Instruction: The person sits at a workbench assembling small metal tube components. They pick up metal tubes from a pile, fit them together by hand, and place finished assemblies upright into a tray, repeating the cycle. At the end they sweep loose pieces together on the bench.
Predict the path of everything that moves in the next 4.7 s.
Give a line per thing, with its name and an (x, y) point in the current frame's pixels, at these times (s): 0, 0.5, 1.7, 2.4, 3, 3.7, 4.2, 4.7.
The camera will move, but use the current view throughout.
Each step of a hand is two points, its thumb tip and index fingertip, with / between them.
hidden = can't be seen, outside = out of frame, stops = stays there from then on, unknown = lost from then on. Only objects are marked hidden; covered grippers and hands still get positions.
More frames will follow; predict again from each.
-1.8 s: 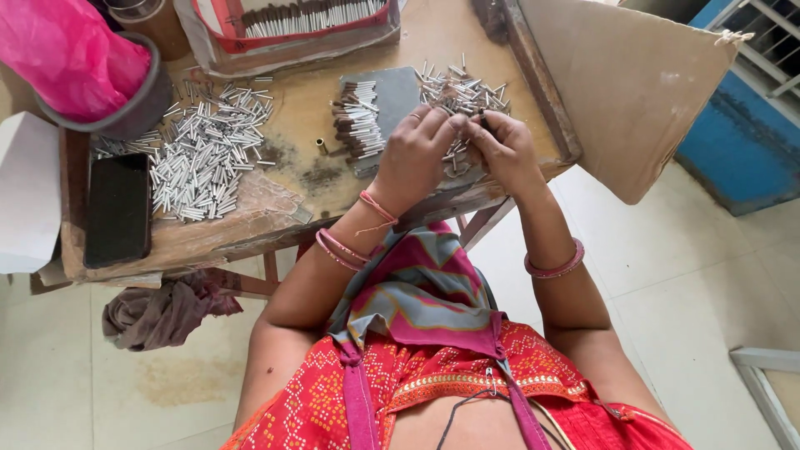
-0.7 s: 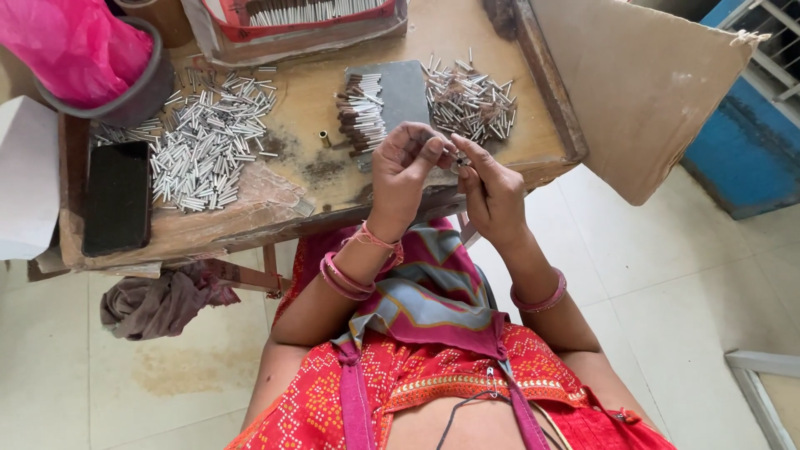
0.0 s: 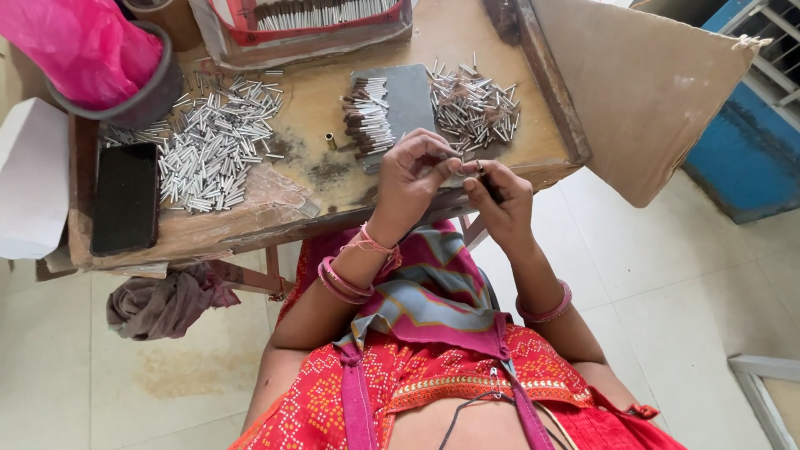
dark brass cylindrical sizing tool: (489, 185) (502, 186) (482, 148) (512, 122) (513, 120) (484, 166) (501, 179) (504, 179)
silver tube with brown bristles: (465, 174) (468, 167) (376, 93) hidden hidden hidden hidden hidden
silver tube with brown bristles: hidden hidden hidden (453, 105) (469, 139) (472, 150) (473, 161) (471, 165)
left hand: (457, 160)/(452, 155) (460, 163)/(461, 158) (380, 90)/(380, 83) (441, 119)/(452, 102) (463, 131)/(460, 133) (461, 140)/(459, 137) (471, 169)/(475, 161) (467, 162)/(464, 155)
right hand: (468, 180)/(465, 170) (477, 180)/(482, 183) (473, 143)/(480, 136) (494, 107)/(495, 99) (513, 110)/(501, 95) (476, 156)/(476, 122) (477, 174)/(476, 172) (482, 179)/(481, 178)

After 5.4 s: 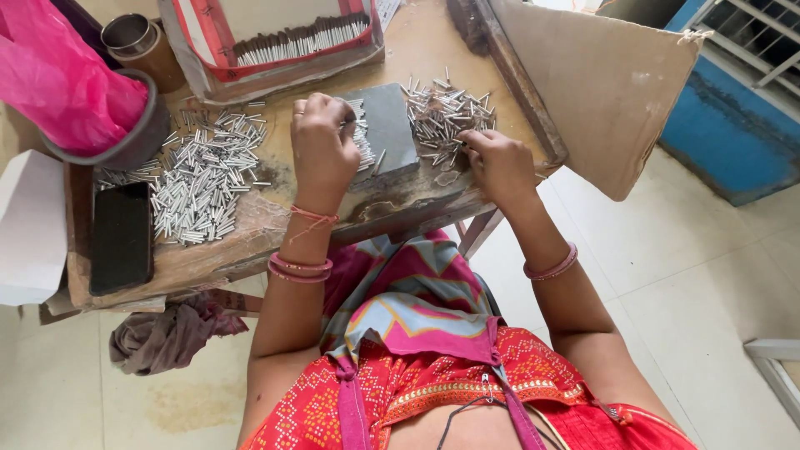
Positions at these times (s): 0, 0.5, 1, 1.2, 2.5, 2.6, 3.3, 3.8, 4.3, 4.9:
dark brass cylindrical sizing tool: (467, 153) (461, 132) (456, 123) (457, 146) (471, 178) (473, 180) (468, 200) (475, 198) (499, 140) (465, 136)
silver tube with brown bristles: hidden hidden (426, 104) (425, 117) (442, 170) (444, 171) (445, 181) (449, 185) (386, 140) hidden
left hand: (348, 124)/(351, 113) (437, 128)/(428, 109) (421, 105)/(418, 101) (412, 110)/(411, 110) (438, 171)/(435, 162) (438, 173)/(435, 161) (438, 174)/(439, 173) (446, 176)/(439, 178) (384, 144)/(382, 138) (445, 132)/(441, 126)
right hand: (473, 151)/(460, 137) (446, 127)/(455, 115) (445, 123)/(452, 103) (442, 139)/(435, 125) (450, 174)/(451, 175) (451, 180)/(455, 180) (449, 194)/(450, 193) (457, 190)/(460, 189) (488, 142)/(503, 132) (448, 132)/(452, 126)

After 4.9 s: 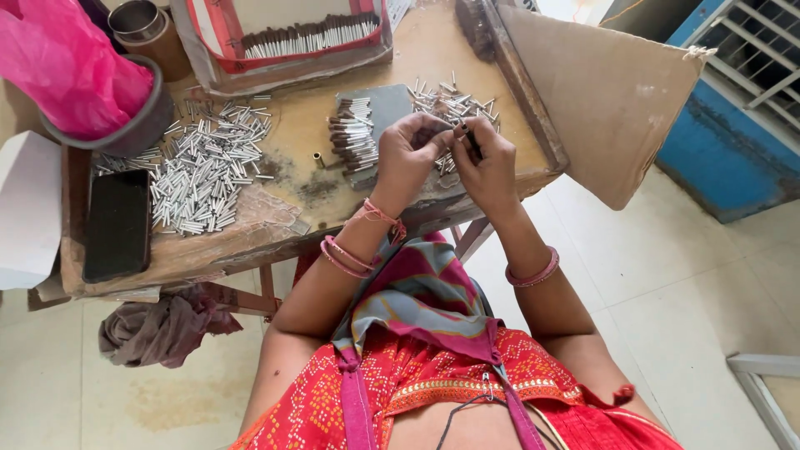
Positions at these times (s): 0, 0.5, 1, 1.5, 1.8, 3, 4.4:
dark brass cylindrical sizing tool: (470, 141) (461, 150) (459, 172) (460, 182) (459, 186) (472, 195) (462, 136)
silver tube with brown bristles: (454, 131) (434, 128) (442, 152) (438, 162) (440, 171) (446, 170) (366, 120)
left hand: (451, 138)/(447, 131) (425, 121)/(424, 123) (431, 147)/(432, 144) (426, 150)/(426, 149) (433, 162)/(433, 157) (444, 179)/(442, 172) (379, 120)/(380, 111)
right hand: (454, 137)/(459, 132) (454, 148)/(445, 127) (452, 168)/(445, 140) (453, 177)/(447, 151) (449, 180)/(444, 153) (452, 188)/(456, 191) (450, 130)/(457, 124)

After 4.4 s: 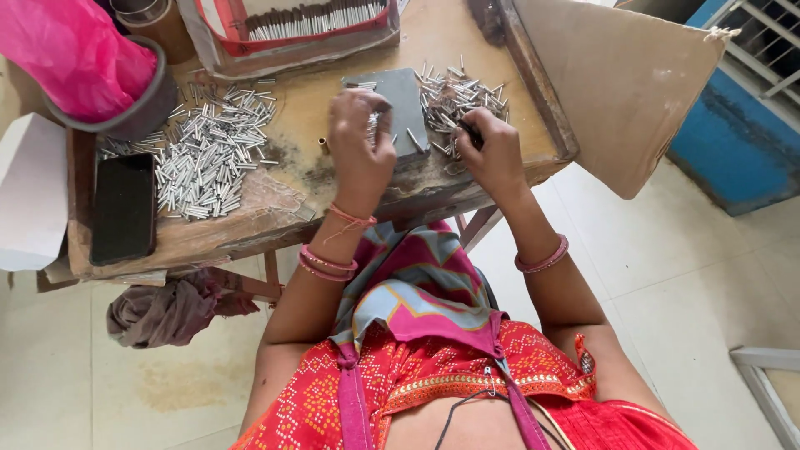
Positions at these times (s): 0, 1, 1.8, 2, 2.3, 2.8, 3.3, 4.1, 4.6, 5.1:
dark brass cylindrical sizing tool: (471, 134) (490, 164) (468, 170) (467, 180) (489, 179) (479, 188) (475, 198) (484, 159) (471, 144) (469, 158)
silver tube with brown bristles: hidden (462, 150) (445, 146) (442, 163) (458, 168) (454, 174) (452, 182) (433, 152) (372, 111) hidden
left hand: (387, 117)/(388, 108) (453, 143)/(452, 144) (446, 148)/(444, 146) (434, 147)/(432, 143) (449, 163)/(449, 156) (448, 171)/(449, 164) (449, 167)/(448, 168) (430, 154)/(427, 144) (372, 111)/(376, 102) (435, 119)/(435, 121)
right hand: (459, 127)/(466, 122) (466, 162)/(465, 153) (464, 168)/(455, 138) (460, 175)/(451, 161) (464, 174)/(469, 173) (458, 179)/(459, 176) (455, 189)/(458, 182) (466, 149)/(467, 153) (457, 140)/(461, 131) (462, 152)/(457, 140)

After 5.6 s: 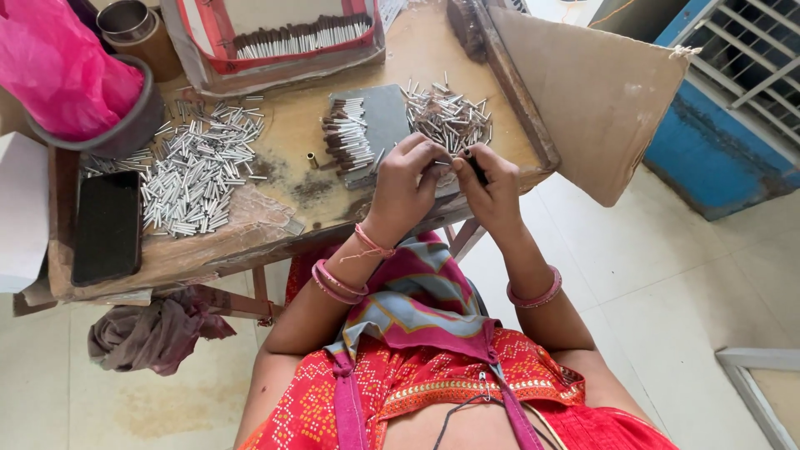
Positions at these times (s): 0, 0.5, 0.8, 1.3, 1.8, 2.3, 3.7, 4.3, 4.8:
dark brass cylindrical sizing tool: (475, 166) (448, 179) (450, 182) (470, 205) (476, 203) (475, 211) (461, 154) (467, 156) (448, 158)
silver tube with brown bristles: (444, 161) (437, 163) (442, 172) (444, 194) (445, 180) (449, 190) hidden hidden hidden
silver tube with brown bristles: hidden hidden hidden hidden hidden hidden (446, 144) (449, 144) (427, 136)
left hand: (442, 164)/(443, 156) (430, 155)/(429, 156) (439, 164)/(436, 164) (434, 179)/(432, 174) (439, 179)/(439, 177) (446, 187)/(442, 184) (443, 148)/(440, 140) (442, 143)/(441, 136) (418, 133)/(420, 130)
right hand: (456, 160)/(461, 162) (450, 179)/(441, 158) (451, 184)/(445, 154) (448, 196)/(446, 183) (456, 191)/(461, 191) (454, 200)/(458, 198) (445, 147)/(450, 140) (450, 145)/(453, 144) (446, 155)/(439, 138)

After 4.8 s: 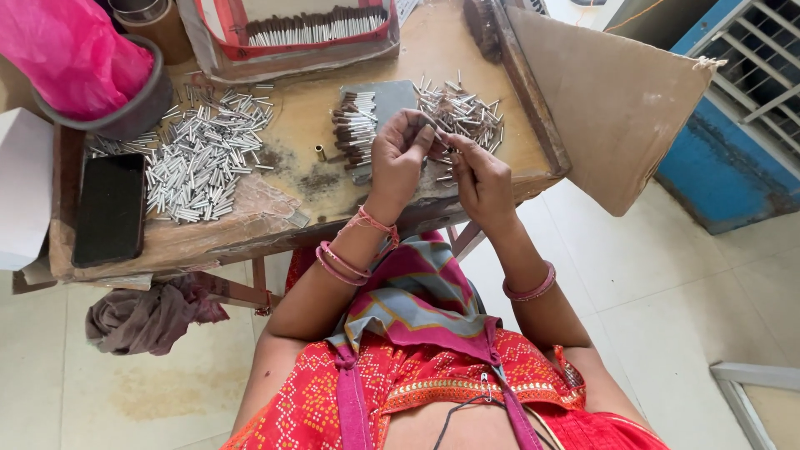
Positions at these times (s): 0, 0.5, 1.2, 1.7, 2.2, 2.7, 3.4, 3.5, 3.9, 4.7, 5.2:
dark brass cylindrical sizing tool: (459, 155) (458, 172) (480, 187) (481, 202) (497, 163) (465, 166) (451, 160) (450, 161) (450, 174) (477, 192) (483, 136)
silver tube with brown bristles: (439, 131) (438, 151) (457, 172) (459, 182) (430, 148) (369, 114) hidden hidden hidden hidden hidden
silver tube with brown bristles: hidden hidden hidden hidden hidden hidden (439, 144) (439, 147) (442, 159) (450, 177) (383, 116)
left hand: (429, 127)/(431, 125) (431, 143)/(433, 137) (450, 166)/(446, 162) (457, 183)/(451, 174) (418, 150)/(419, 141) (374, 113)/(373, 109) (429, 137)/(429, 134) (430, 140)/(430, 137) (439, 155)/(438, 150) (443, 169)/(442, 164) (385, 122)/(384, 112)
right hand: (457, 152)/(451, 134) (455, 169)/(445, 151) (457, 175)/(464, 173) (462, 189)/(463, 187) (481, 147)/(477, 156) (454, 168)/(459, 159) (456, 163)/(444, 138) (456, 164)/(446, 134) (451, 167)/(444, 135) (456, 183)/(460, 182) (475, 130)/(483, 121)

